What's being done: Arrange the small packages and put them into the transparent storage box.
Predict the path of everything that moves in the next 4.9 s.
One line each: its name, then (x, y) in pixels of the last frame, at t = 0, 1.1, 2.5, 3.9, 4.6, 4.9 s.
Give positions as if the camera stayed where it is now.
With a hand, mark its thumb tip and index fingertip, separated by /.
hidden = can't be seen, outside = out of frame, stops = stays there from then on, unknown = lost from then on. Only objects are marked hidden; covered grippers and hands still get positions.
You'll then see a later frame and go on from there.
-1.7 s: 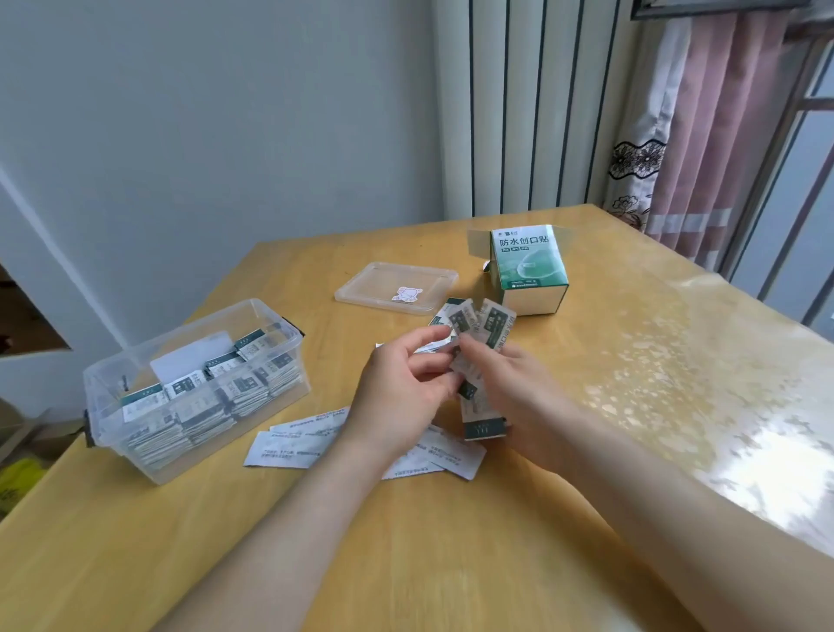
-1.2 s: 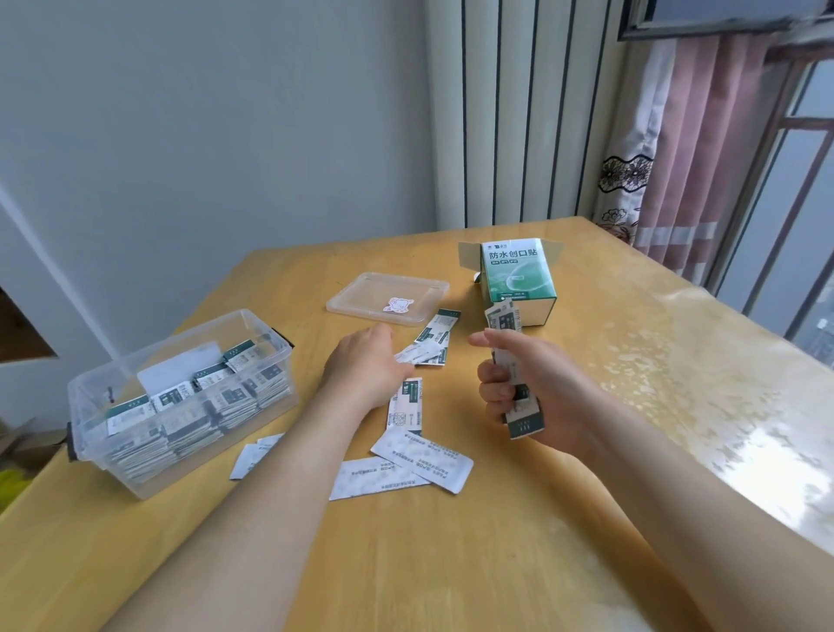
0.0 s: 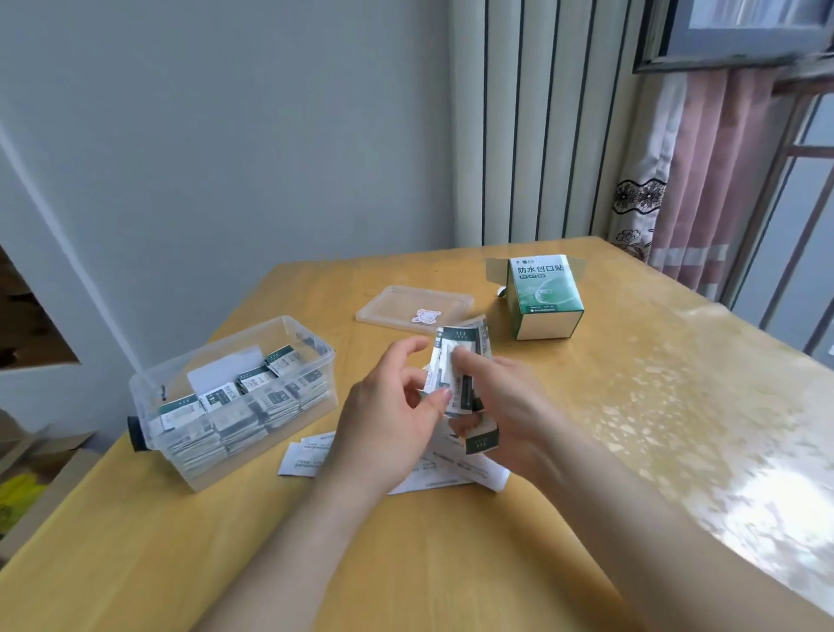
stack of bandage packets: (469, 382) (469, 397) (455, 429) (463, 413) (438, 419) (422, 420)
white bandage packet: (480, 468) (480, 468) (450, 466) hidden hidden hidden
left hand: (445, 384)/(433, 339) (483, 459)/(469, 314) (419, 479)/(424, 423) (482, 499)/(477, 327) (453, 373)/(443, 386) (445, 365)/(435, 389)
right hand: (448, 354)/(438, 365) (434, 397)/(431, 400) (444, 478)/(453, 455) (424, 397)/(419, 401) (424, 434)/(425, 436) (405, 439)/(426, 464)

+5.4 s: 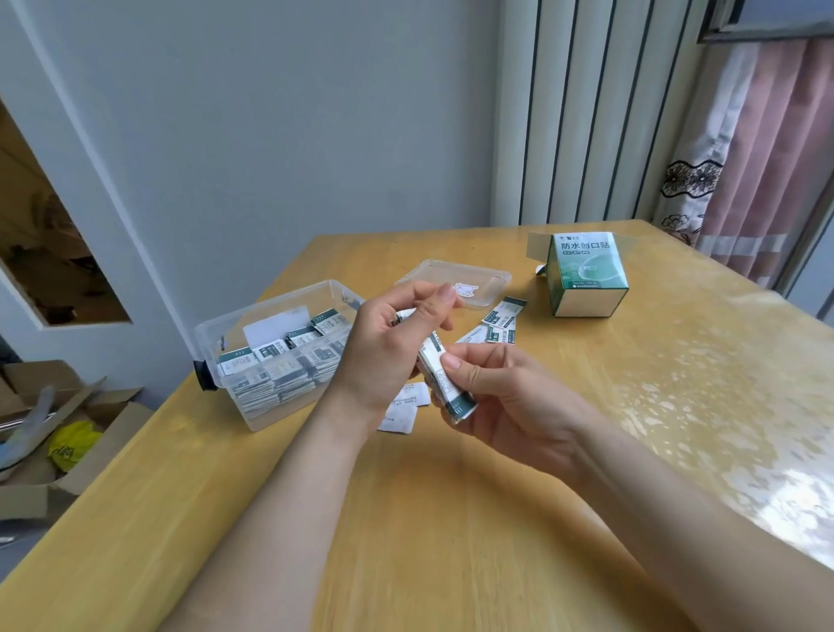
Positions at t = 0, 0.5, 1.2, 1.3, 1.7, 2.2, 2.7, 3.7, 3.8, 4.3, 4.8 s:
stack of bandage packets: (439, 369) (359, 325) (257, 319) (249, 322) (245, 344) (253, 359) (248, 360) (238, 362) stops
left hand: (454, 288)/(464, 314) (371, 240)/(346, 286) (247, 297)/(244, 279) (244, 299)/(238, 284) (216, 296)/(221, 296) (214, 310)/(238, 313) (259, 332)/(270, 359) (396, 419)/(412, 374) (392, 420)/(407, 376) (398, 417)/(400, 396) (397, 417)/(405, 394)
right hand: (437, 366)/(427, 373) (335, 315)/(362, 313) (230, 330)/(247, 318) (237, 322)/(245, 317) (249, 348)/(249, 329) (236, 364)/(258, 347) (291, 311)/(277, 305) (452, 402)/(467, 348) (455, 397)/(473, 345) (468, 362)/(477, 362) (484, 353)/(480, 359)

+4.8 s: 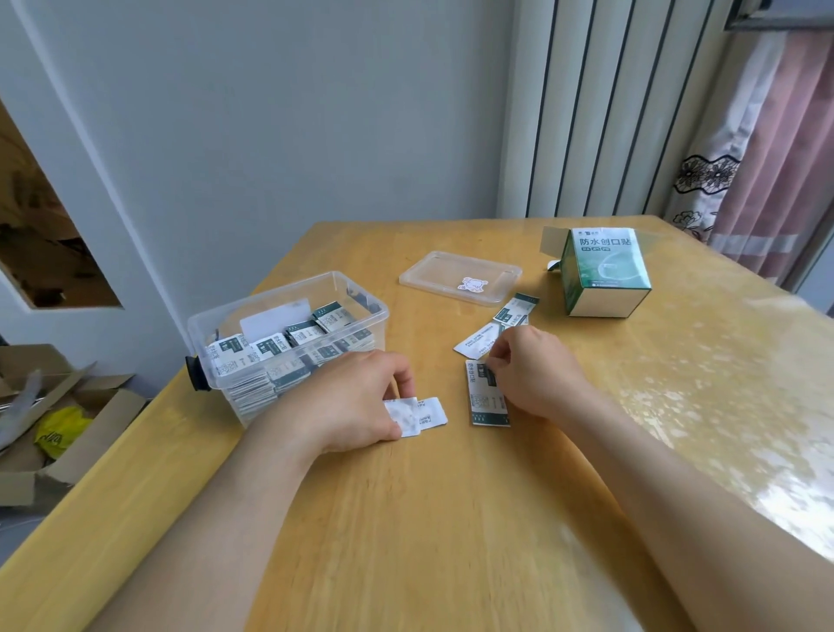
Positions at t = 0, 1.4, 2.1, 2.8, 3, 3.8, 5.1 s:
green and white bandage packet: (486, 392) (551, 295) (521, 292) (534, 305) (538, 303) (525, 283) (580, 325)
white bandage packet: (477, 341) (477, 341) (477, 341) (477, 341) (477, 341) (477, 341) (520, 337)
green and white bandage packet: (515, 310) (515, 310) (506, 306) (516, 313) (520, 314) (505, 296) hidden
left hand: (405, 423)/(414, 399) (516, 328)/(491, 310) (497, 333)/(490, 310) (490, 332)/(492, 313) (518, 344)/(511, 314) (483, 266)/(503, 256) (496, 355)/(502, 341)
right hand: (496, 355)/(492, 360) (545, 310)/(529, 317) (516, 312)/(525, 300) (518, 315)/(520, 303) (521, 313)/(525, 307) (498, 255)/(479, 277) (549, 330)/(541, 331)

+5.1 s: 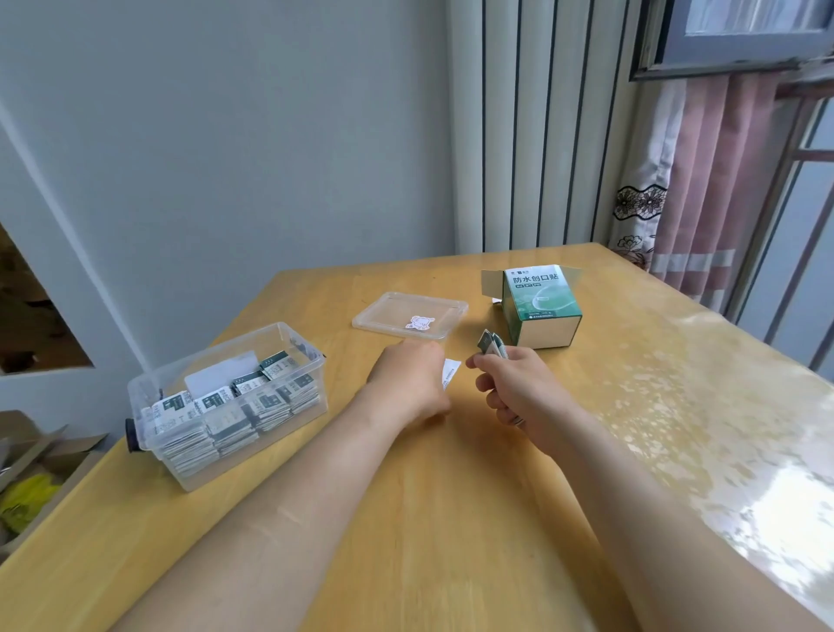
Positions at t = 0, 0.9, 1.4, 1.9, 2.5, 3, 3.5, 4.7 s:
green and white bandage packet: (496, 358) (503, 370) (492, 362) (430, 377) (366, 419) (360, 424) (413, 392) (379, 414)
white bandage packet: (355, 458) (355, 458) (355, 458) (362, 454) (337, 471) (335, 470) (335, 403) hidden
white bandage packet: (447, 373) (464, 341) (463, 348) hidden hidden hidden hidden hidden
left hand: (431, 391)/(430, 379) (445, 360)/(450, 365) (454, 372)/(446, 369) (365, 471)/(376, 429) (346, 466)/(342, 429) (308, 484)/(325, 449) (318, 398)/(323, 399) (348, 400)/(372, 396)
right hand: (476, 364)/(470, 365) (463, 345)/(464, 360) (451, 338)/(444, 344) (409, 400)/(419, 410) (350, 462)/(376, 429) (345, 472)/(347, 447) (371, 376)/(374, 393) (397, 397)/(374, 404)

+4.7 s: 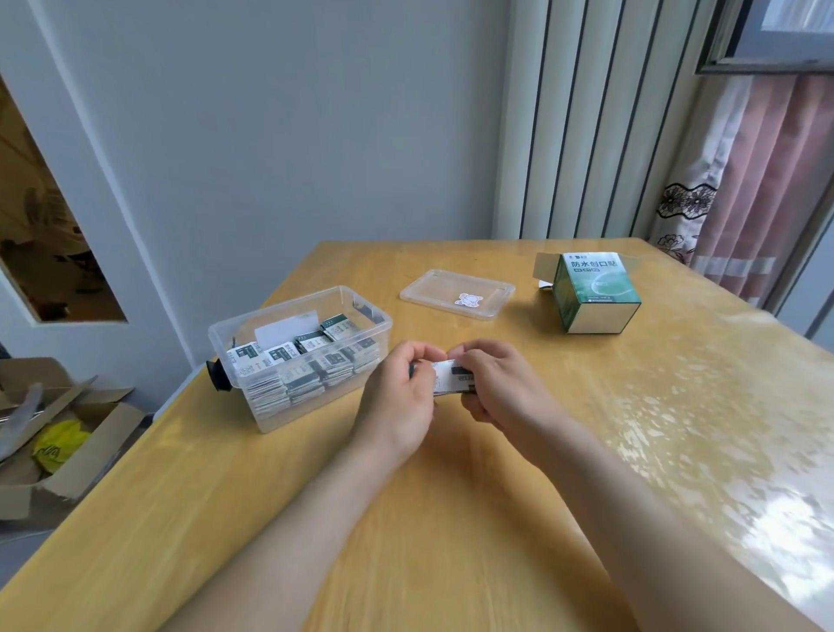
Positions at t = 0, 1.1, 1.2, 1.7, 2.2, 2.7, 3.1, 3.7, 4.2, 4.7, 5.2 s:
transparent storage box: (302, 356) (302, 356) (302, 356) (302, 356) (302, 356) (302, 356) (302, 356) (302, 356) (302, 356) (350, 353) (402, 369)
green and white bandage packet: (450, 377) (438, 415) (449, 386) (451, 378) (417, 303) (294, 331) (298, 352) (319, 348) (409, 353) stops
left hand: (420, 361)/(445, 359) (422, 346)/(426, 385) (430, 327)/(425, 352) (488, 420)/(450, 315) (373, 297)/(360, 248) (264, 304)/(273, 296) (275, 326)/(284, 327) (248, 323)/(262, 301) (241, 330)/(256, 305) (273, 325)/(300, 300) (327, 271)/(351, 284)
right hand: (467, 363)/(446, 367) (420, 421)/(433, 415) (438, 387)/(443, 390) (448, 384)/(448, 383) (411, 315)/(421, 313) (286, 336)/(306, 314) (289, 358)/(302, 334) (316, 312)/(309, 318) (308, 326)/(300, 338) (431, 298)/(433, 280) (468, 301)/(493, 288)

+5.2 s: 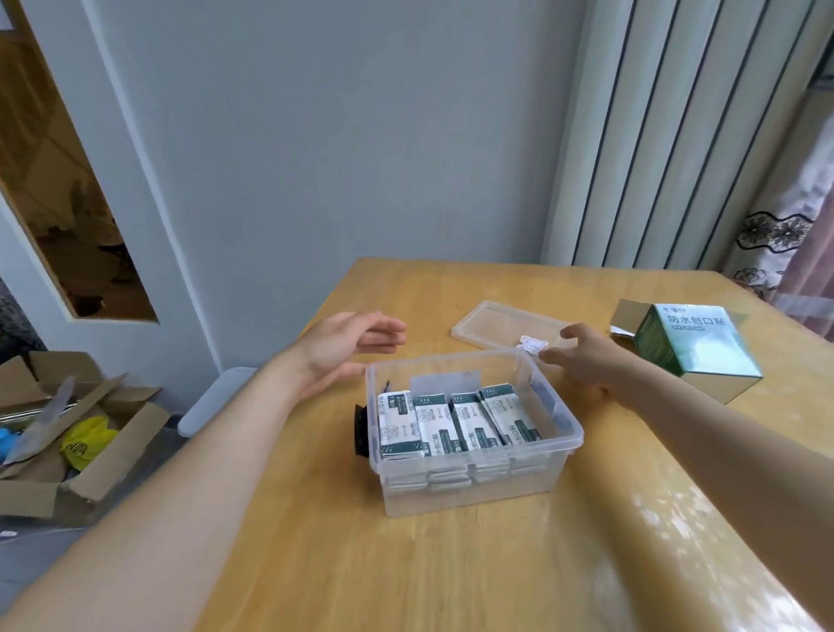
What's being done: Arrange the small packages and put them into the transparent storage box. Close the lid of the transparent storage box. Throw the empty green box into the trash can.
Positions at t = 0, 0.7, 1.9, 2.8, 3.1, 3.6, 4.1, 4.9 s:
transparent lid with sticker: (516, 331) (473, 326) (469, 398) (470, 404) (472, 406) (473, 409) stops
green cardboard box: (695, 349) (695, 349) (695, 349) (695, 349) (695, 349) (695, 349) (695, 349) (710, 384)
left hand: (380, 313)/(405, 329) (414, 328)/(419, 315) (384, 380)/(384, 356) (383, 388)/(365, 364) (393, 404)/(357, 381) (376, 402)/(375, 383) (551, 431)/(535, 387) (809, 434)/(744, 385)
right hand: (537, 352)/(562, 334) (528, 327)/(533, 317) (547, 375)/(543, 351) (535, 376)/(544, 379) (531, 392)/(542, 392) (555, 381)/(541, 383) (602, 340)/(655, 306) (735, 479)/(792, 394)

